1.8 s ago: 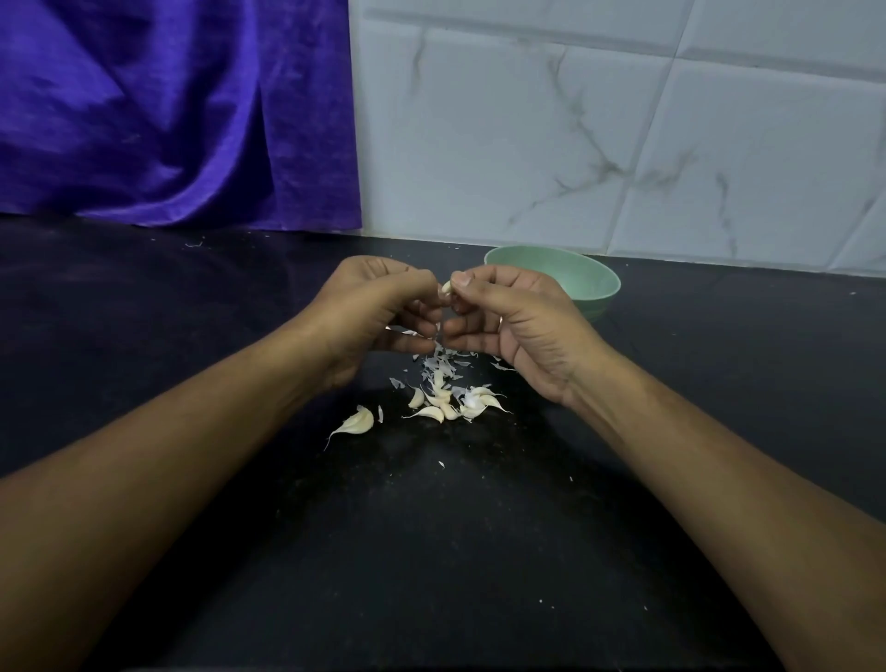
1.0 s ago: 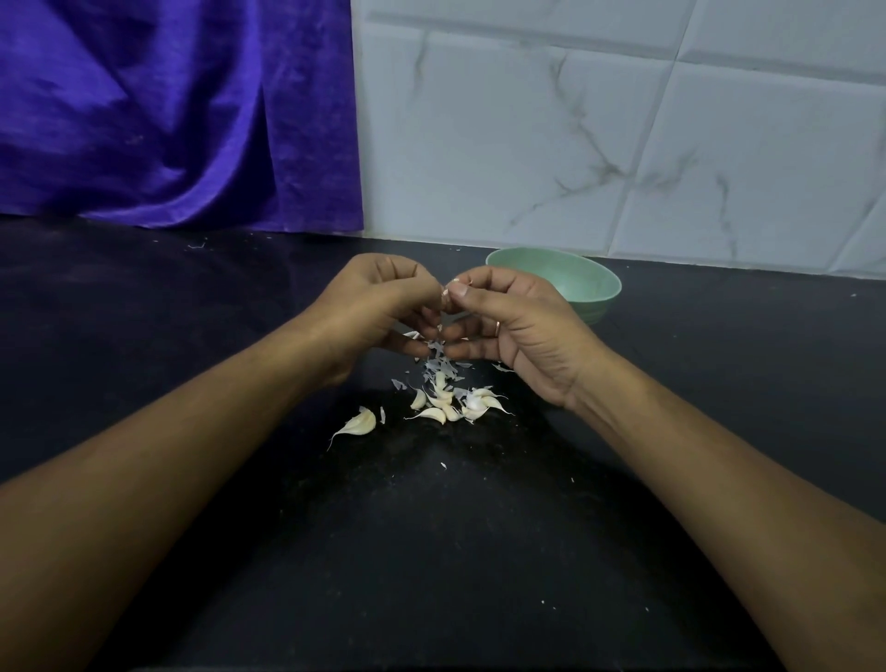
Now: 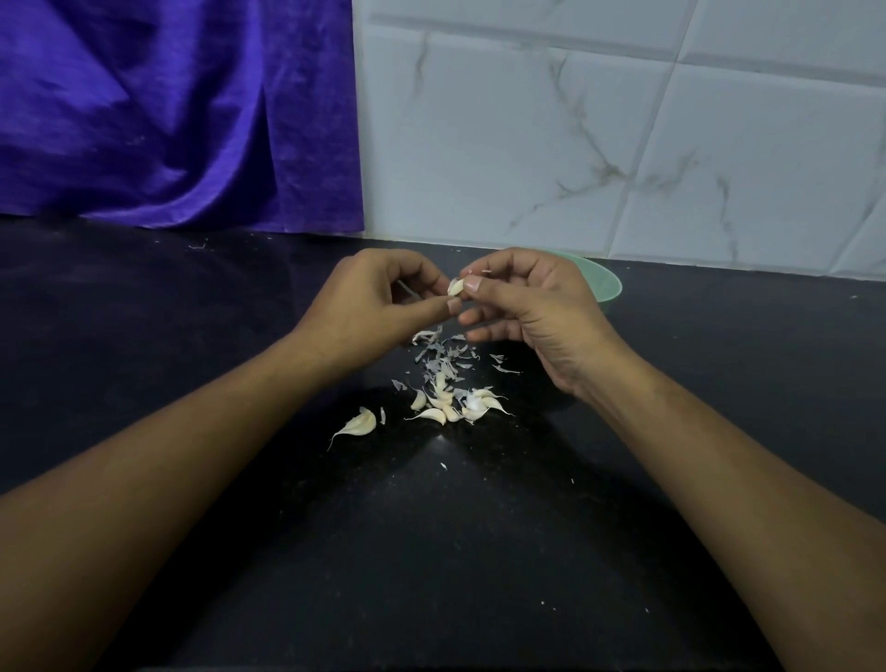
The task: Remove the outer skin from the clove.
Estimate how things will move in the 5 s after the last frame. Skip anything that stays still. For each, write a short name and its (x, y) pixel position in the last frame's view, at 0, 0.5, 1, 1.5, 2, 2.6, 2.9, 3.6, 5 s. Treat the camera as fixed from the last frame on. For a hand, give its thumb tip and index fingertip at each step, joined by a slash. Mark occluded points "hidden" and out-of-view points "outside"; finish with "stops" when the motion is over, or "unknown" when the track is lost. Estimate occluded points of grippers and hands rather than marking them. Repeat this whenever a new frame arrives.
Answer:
small garlic clove: (455, 287) (456, 294) (479, 262) hidden hidden hidden hidden hidden hidden
slim garlic clove: (418, 400) (418, 400) (418, 400) (418, 400) (418, 400) (419, 397) (420, 358) (443, 313) (447, 308)
left hand: (462, 300)/(450, 297) (444, 293)/(442, 309) (446, 293)/(418, 329) (457, 317)/(417, 328) (438, 290)/(406, 324) (432, 290)/(423, 301) (429, 292)/(427, 301) (443, 299)/(436, 320) (452, 317)/(445, 312)
right hand: (467, 286)/(467, 280) (462, 294)/(455, 286) (488, 264)/(492, 253) (556, 255)/(550, 259) (464, 303)/(458, 316) (428, 398)/(425, 394) (426, 362)/(427, 361) (445, 317)/(444, 326) (457, 311)/(454, 315)

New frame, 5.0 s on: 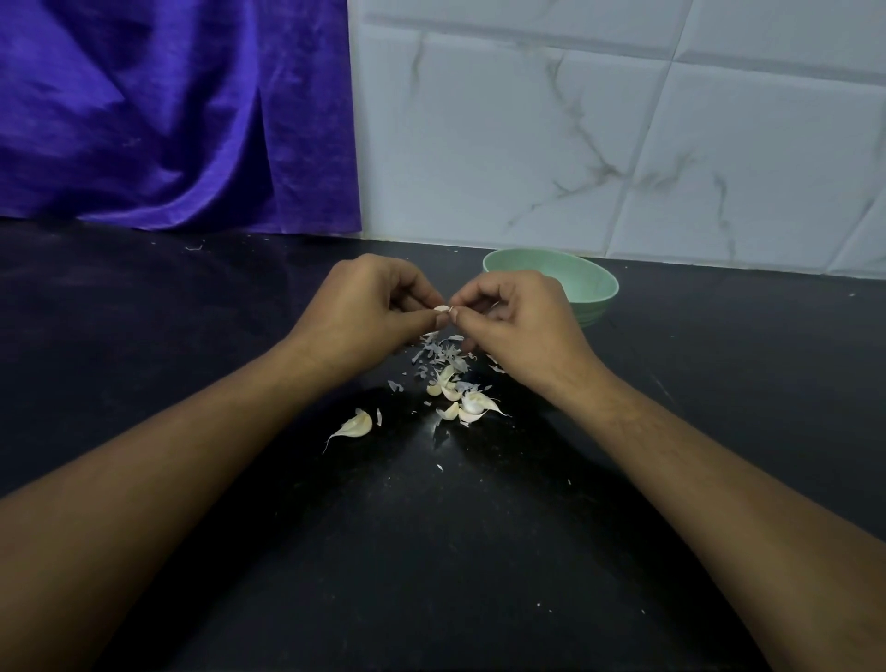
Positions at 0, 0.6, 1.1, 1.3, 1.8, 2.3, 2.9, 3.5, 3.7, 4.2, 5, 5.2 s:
slim garlic clove: (443, 309) (448, 308) (453, 298) (449, 296) (440, 257) (420, 258) (445, 294) (447, 295) (447, 305) (448, 317) (452, 298) (454, 296)
left hand: (448, 318)/(441, 312) (444, 315)/(444, 308) (449, 302)/(451, 290) (449, 303)/(449, 290) (435, 271)/(439, 264) (424, 268)/(423, 263) (440, 283)/(432, 290) (440, 297)/(436, 293) (439, 304)/(435, 298) (440, 313)/(437, 307) (440, 296)/(439, 287) (442, 299)/(444, 289)

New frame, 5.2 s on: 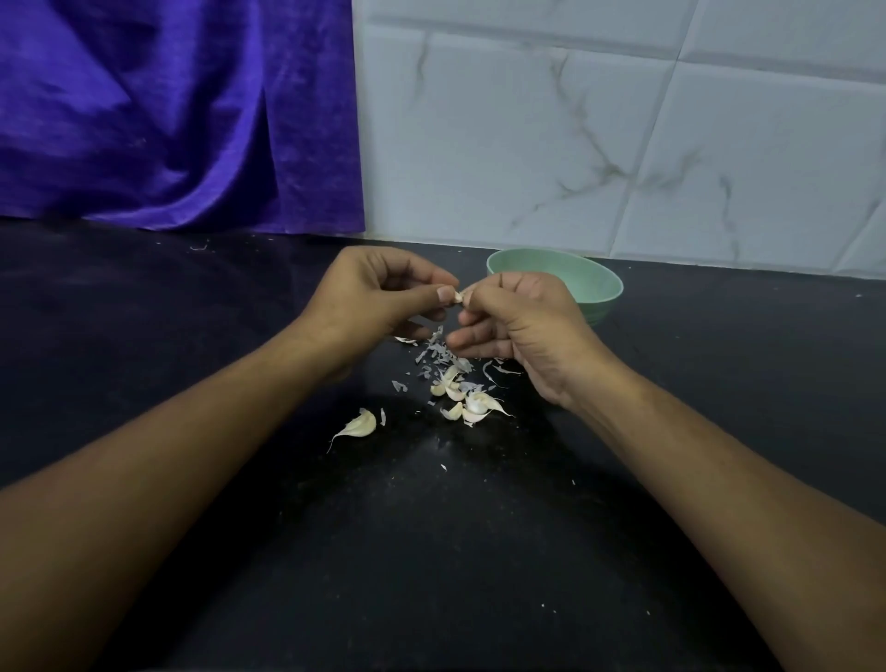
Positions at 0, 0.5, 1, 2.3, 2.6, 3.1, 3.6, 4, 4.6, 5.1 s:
slim garlic clove: (458, 296) (451, 307) (447, 298) (452, 295) (449, 291) (451, 300) (460, 294) (435, 267) (445, 284) (451, 297)
left hand: (446, 299)/(448, 289) (447, 309)/(445, 293) (444, 303)/(440, 293) (446, 303)/(449, 289) (445, 299)/(445, 286) (446, 306)/(449, 293) (454, 306)/(452, 289) (431, 278)/(433, 267) (436, 288)/(446, 280) (441, 297)/(443, 291)
right hand: (465, 307)/(458, 304) (485, 286)/(473, 288) (483, 293)/(472, 296) (459, 306)/(456, 307) (459, 299)/(454, 303) (462, 306)/(458, 311) (464, 306)/(457, 316) (485, 309)/(468, 315) (465, 298)/(468, 302) (462, 301)/(458, 304)

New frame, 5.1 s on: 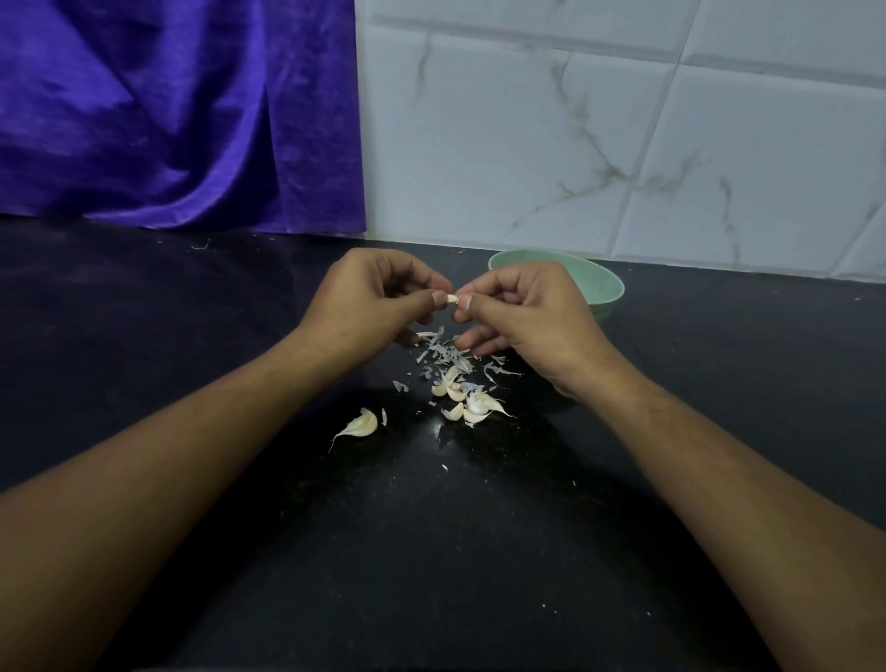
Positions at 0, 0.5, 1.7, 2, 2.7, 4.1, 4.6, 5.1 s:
slim garlic clove: (453, 298) (450, 293) (458, 294) (439, 270) (434, 283) (452, 307) stops
left hand: (442, 298)/(444, 292) (438, 291)/(441, 284) (455, 299)/(459, 292) (442, 282)/(442, 276) (437, 277)/(432, 275) (453, 294)/(445, 304) (446, 289)/(443, 301) (450, 289)/(441, 297)

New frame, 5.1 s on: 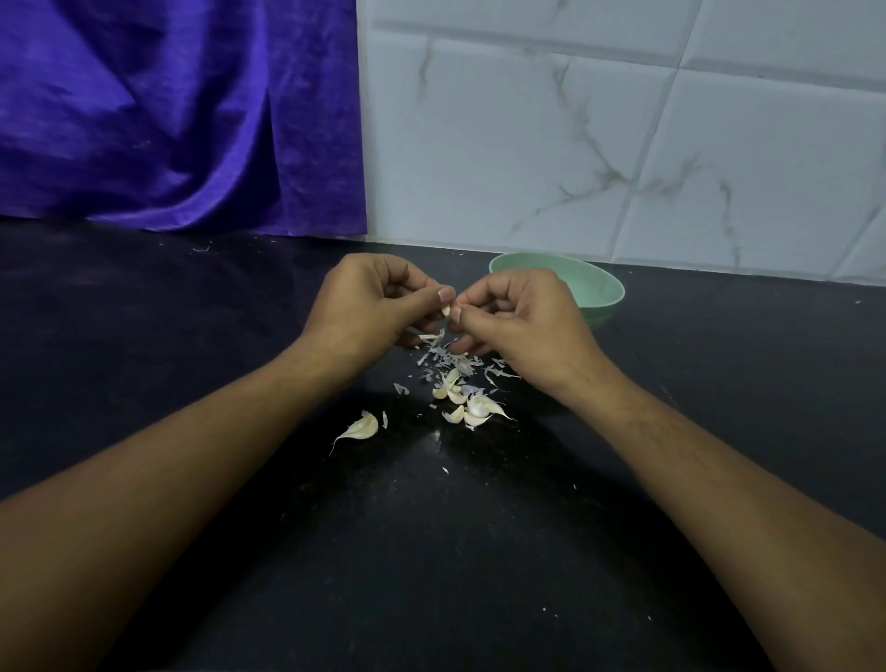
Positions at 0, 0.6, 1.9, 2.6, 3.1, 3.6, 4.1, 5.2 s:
slim garlic clove: (447, 310) (445, 308) (458, 294) (479, 275) hidden hidden hidden hidden
large garlic clove with a thin tail: (361, 428) (361, 428) (361, 428) (361, 428) (361, 428) (361, 428) (362, 422) (456, 301)
left hand: (450, 292)/(442, 300) (448, 288)/(436, 297) (451, 297)/(446, 297) (444, 288)/(441, 281) (441, 285)/(441, 281) (404, 241)/(411, 285) (394, 275)/(412, 252) (450, 300)/(446, 300)
right hand: (456, 312)/(455, 318) (452, 313)/(452, 320) (464, 302)/(459, 292) (481, 276)/(482, 265) (563, 256)/(551, 256) (428, 346)/(424, 351) (371, 427)/(356, 411) (453, 317)/(458, 310)

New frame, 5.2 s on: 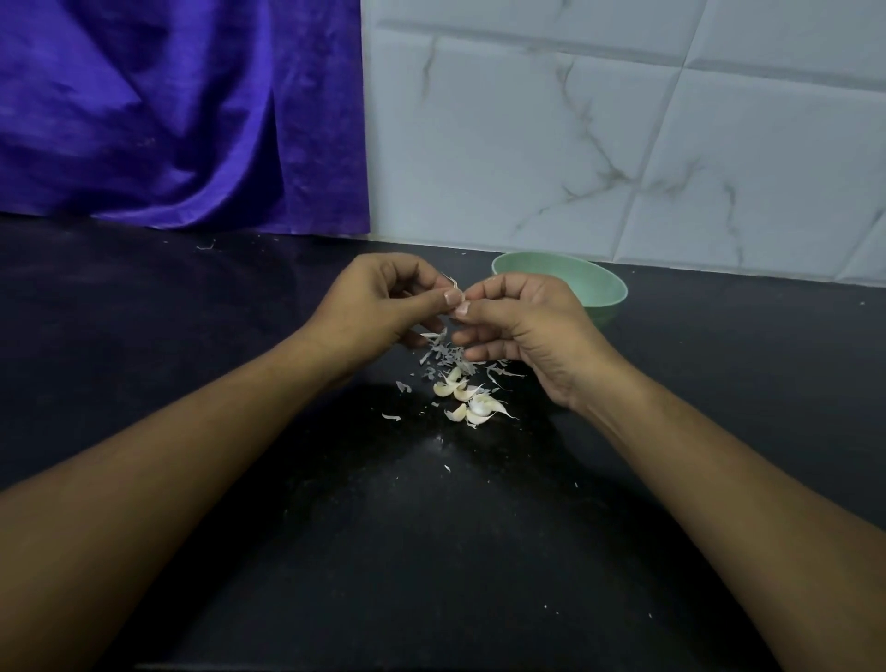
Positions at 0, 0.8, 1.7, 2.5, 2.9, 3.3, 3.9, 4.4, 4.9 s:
large garlic clove with a thin tail: (458, 299) (425, 269) (445, 288) (464, 296) (465, 297) (459, 301) (459, 302) (459, 302) (462, 292)
left hand: (453, 299)/(449, 298) (421, 255)/(423, 260) (440, 280)/(435, 278) (451, 310)/(445, 322) (436, 295)/(441, 295) (448, 295)/(449, 301) (446, 293)/(447, 305) (445, 294)/(451, 308) (448, 286)/(447, 306)
right hand: (456, 315)/(460, 308) (463, 300)/(468, 306) (460, 298)/(462, 295) (462, 305)/(459, 288) (462, 306)/(463, 291) (457, 316)/(464, 302) (454, 315)/(466, 302) (452, 316)/(470, 305) (458, 306)/(470, 295)

